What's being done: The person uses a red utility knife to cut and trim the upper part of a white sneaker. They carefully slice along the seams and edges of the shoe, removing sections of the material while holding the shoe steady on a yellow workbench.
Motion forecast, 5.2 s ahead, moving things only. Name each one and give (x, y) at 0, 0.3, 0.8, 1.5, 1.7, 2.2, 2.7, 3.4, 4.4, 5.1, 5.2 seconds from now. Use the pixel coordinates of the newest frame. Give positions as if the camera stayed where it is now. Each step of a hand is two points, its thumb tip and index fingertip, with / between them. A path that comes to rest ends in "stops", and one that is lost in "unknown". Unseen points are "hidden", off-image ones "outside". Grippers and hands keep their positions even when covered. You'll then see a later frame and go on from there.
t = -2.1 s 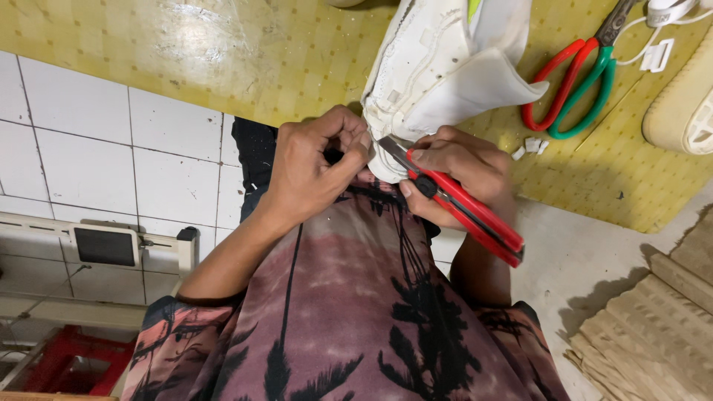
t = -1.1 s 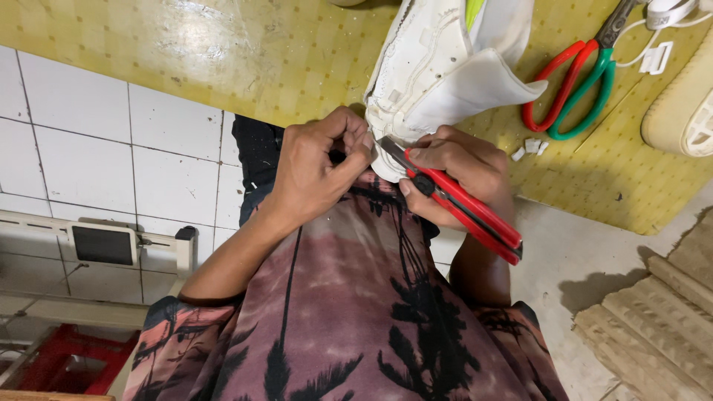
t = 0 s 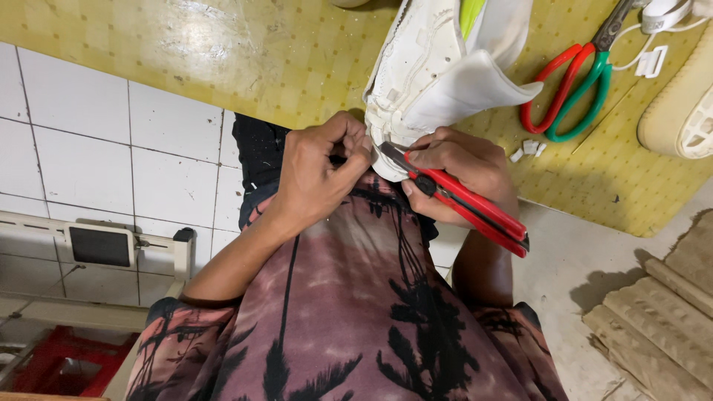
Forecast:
red utility knife: (457, 197) (463, 197) (458, 198) (452, 200) (451, 198) (462, 195) (459, 193) (461, 184) (475, 166) (474, 167) (468, 166)
left hand: (367, 138)/(360, 152) (366, 136)/(358, 151) (363, 143)/(355, 155) (362, 142)/(354, 156) (362, 140)/(356, 157) (359, 139)/(355, 154) (365, 148)/(378, 147) (368, 145)/(370, 154) (364, 146)/(374, 155) (371, 158)/(376, 158) (370, 154)/(371, 150)
right hand: (405, 180)/(410, 163) (412, 180)/(416, 165) (406, 178)/(413, 164) (401, 182)/(410, 165) (403, 178)/(408, 164) (406, 182)/(410, 162) (406, 182)/(418, 176) (411, 182)/(426, 176) (419, 169)/(427, 165) (411, 156)/(413, 134) (412, 159)/(412, 137)

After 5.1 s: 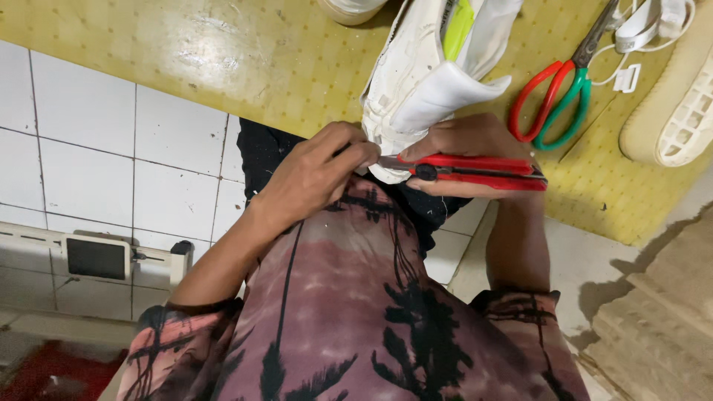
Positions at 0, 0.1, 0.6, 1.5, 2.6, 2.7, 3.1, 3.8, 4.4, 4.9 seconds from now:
red utility knife: (465, 172) (459, 170) (461, 160) (463, 155) (462, 156) (460, 156) (463, 154) (462, 153) (468, 159) (468, 167)
white sneaker upper without sole: (426, 76) (426, 74) (425, 71) (427, 71) (439, 70) (438, 70) (441, 69) (446, 67) (454, 72) (457, 70)
left hand: (369, 161)/(373, 162) (367, 158)/(369, 155) (349, 148)/(363, 152) (362, 155)/(367, 155) (369, 162)/(364, 160) (368, 161)/(366, 161) (365, 154)/(364, 160) (373, 165)/(366, 163) (369, 155)/(370, 159) (376, 164)/(375, 160)
right hand: (406, 161)/(408, 140) (407, 164)/(407, 144) (410, 179)/(400, 158) (407, 178)/(401, 155) (408, 178)/(395, 151) (409, 178)/(396, 153) (408, 181)/(392, 158) (406, 181)/(389, 162) (415, 178)/(402, 163) (416, 184)/(401, 163)

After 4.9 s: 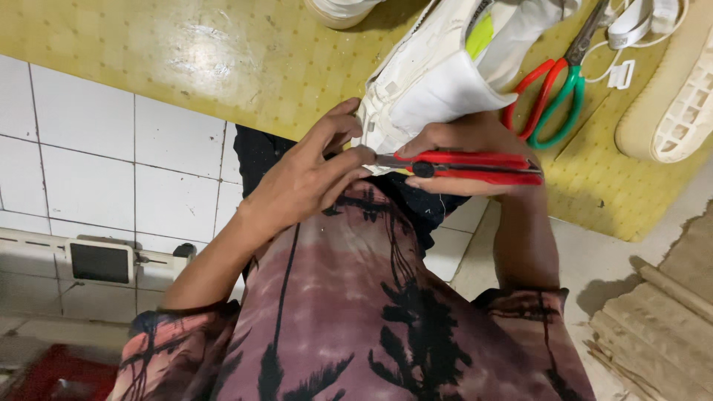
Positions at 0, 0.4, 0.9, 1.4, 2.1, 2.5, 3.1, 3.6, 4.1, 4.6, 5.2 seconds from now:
red utility knife: (460, 167) (451, 179) (453, 179) (460, 189) (456, 189) (457, 182) (558, 201) (586, 181) (520, 133) (508, 147) (506, 141)
white sneaker upper without sole: (446, 71) (447, 79) (455, 79) (461, 85) (461, 89) (455, 84) (465, 81) (437, 137) (435, 134) (431, 127) (430, 128)
left hand: (369, 167)/(367, 162) (365, 165)/(363, 166) (363, 168)/(363, 166) (368, 171)/(365, 164) (368, 171)/(366, 165) (356, 168)/(362, 170) (379, 139)/(369, 119) (365, 138)/(361, 131) (371, 119)/(374, 114) stops
right hand: (408, 185)/(393, 165) (402, 186)/(387, 162) (408, 185)/(395, 160) (405, 185)/(395, 156) (407, 196)/(402, 164) (417, 195)/(423, 169) (526, 203)/(547, 152) (511, 165)/(530, 140) (441, 149)/(448, 113) (432, 150)/(443, 133) (431, 151)/(441, 118)

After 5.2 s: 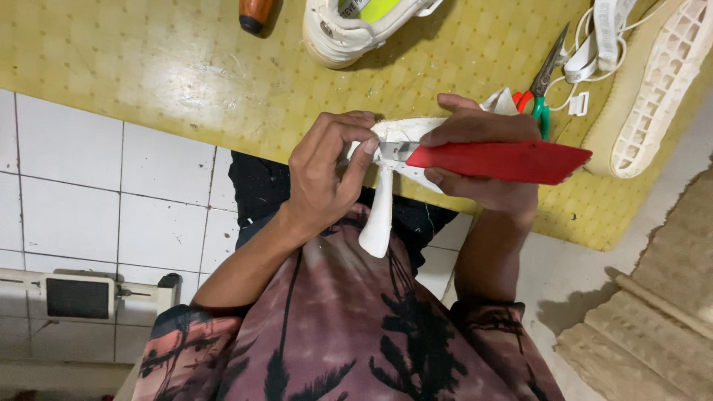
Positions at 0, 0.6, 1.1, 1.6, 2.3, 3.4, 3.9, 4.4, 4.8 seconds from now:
red utility knife: (487, 159) (490, 154) (492, 152) (494, 145) (495, 145) (493, 131) (491, 131) (493, 131) (491, 125)
white sneaker upper without sole: (421, 149) (423, 155) (427, 157) (429, 160) (429, 163) (431, 168) stops
left hand: (371, 138)/(369, 136) (363, 143)/(366, 143) (365, 147)/(366, 146) (382, 152)/(375, 144) (373, 152)/(373, 149) (366, 156)/(368, 153) stops
right hand: (423, 170)/(430, 141) (427, 170)/(432, 139) (427, 169)/(432, 143) (428, 166)/(435, 142) (428, 170)/(436, 146) (433, 162)/(436, 135) (428, 161)/(430, 136) (432, 161)/(436, 136) (431, 155)/(435, 129)

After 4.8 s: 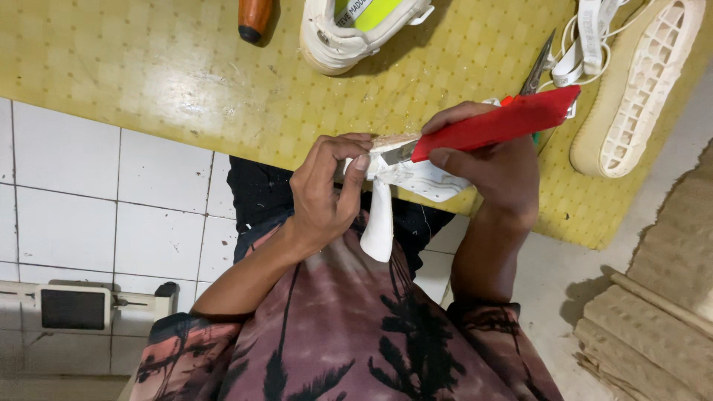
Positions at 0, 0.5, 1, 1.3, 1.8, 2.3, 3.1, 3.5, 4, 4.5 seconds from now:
red utility knife: (483, 126) (517, 156) (464, 155) (476, 174) (492, 154) (476, 114) (480, 149) (478, 157) (474, 157) (469, 164)
white sneaker upper without sole: (427, 168) (420, 163) (400, 170) (397, 186) (408, 192) (400, 183) (405, 211) stops
left hand: (363, 154)/(365, 153) (359, 136)/(361, 138) (372, 173)/(352, 124) (395, 196)/(352, 152) (425, 119)/(417, 116) (429, 113)/(424, 108) (435, 149)/(428, 113) (433, 148)/(428, 112) (430, 152)/(422, 129) (431, 146)/(418, 141)
right hand: (426, 156)/(430, 130) (467, 142)/(489, 113) (444, 122)/(452, 112) (473, 151)/(476, 137) (476, 133)/(486, 123) (442, 112)/(467, 101) (456, 142)/(475, 136) (442, 157)/(475, 146) (438, 152)/(469, 149) (440, 148)/(462, 154)

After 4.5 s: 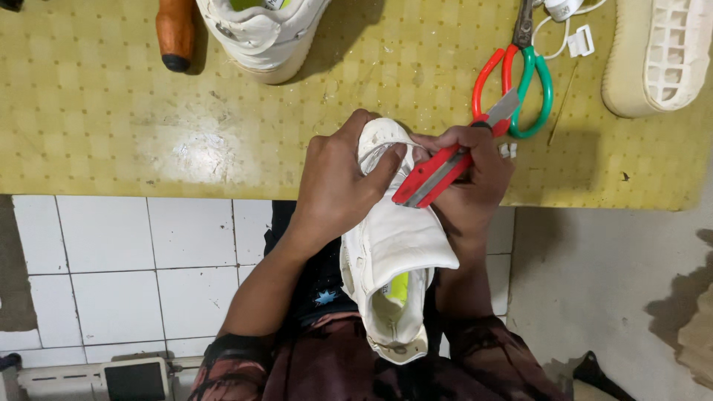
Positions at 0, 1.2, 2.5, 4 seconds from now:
red utility knife: (455, 156) (466, 178) (461, 181) (467, 139)
white sneaker upper without sole: (391, 237) (388, 241) (387, 243) (403, 246)
left hand: (398, 147)/(383, 145) (396, 165)/(389, 153) (394, 166)/(397, 147) (400, 167)/(396, 126)
right hand: (414, 146)/(440, 146) (406, 166)/(436, 177) (398, 166)/(425, 172) (422, 130)/(436, 118)

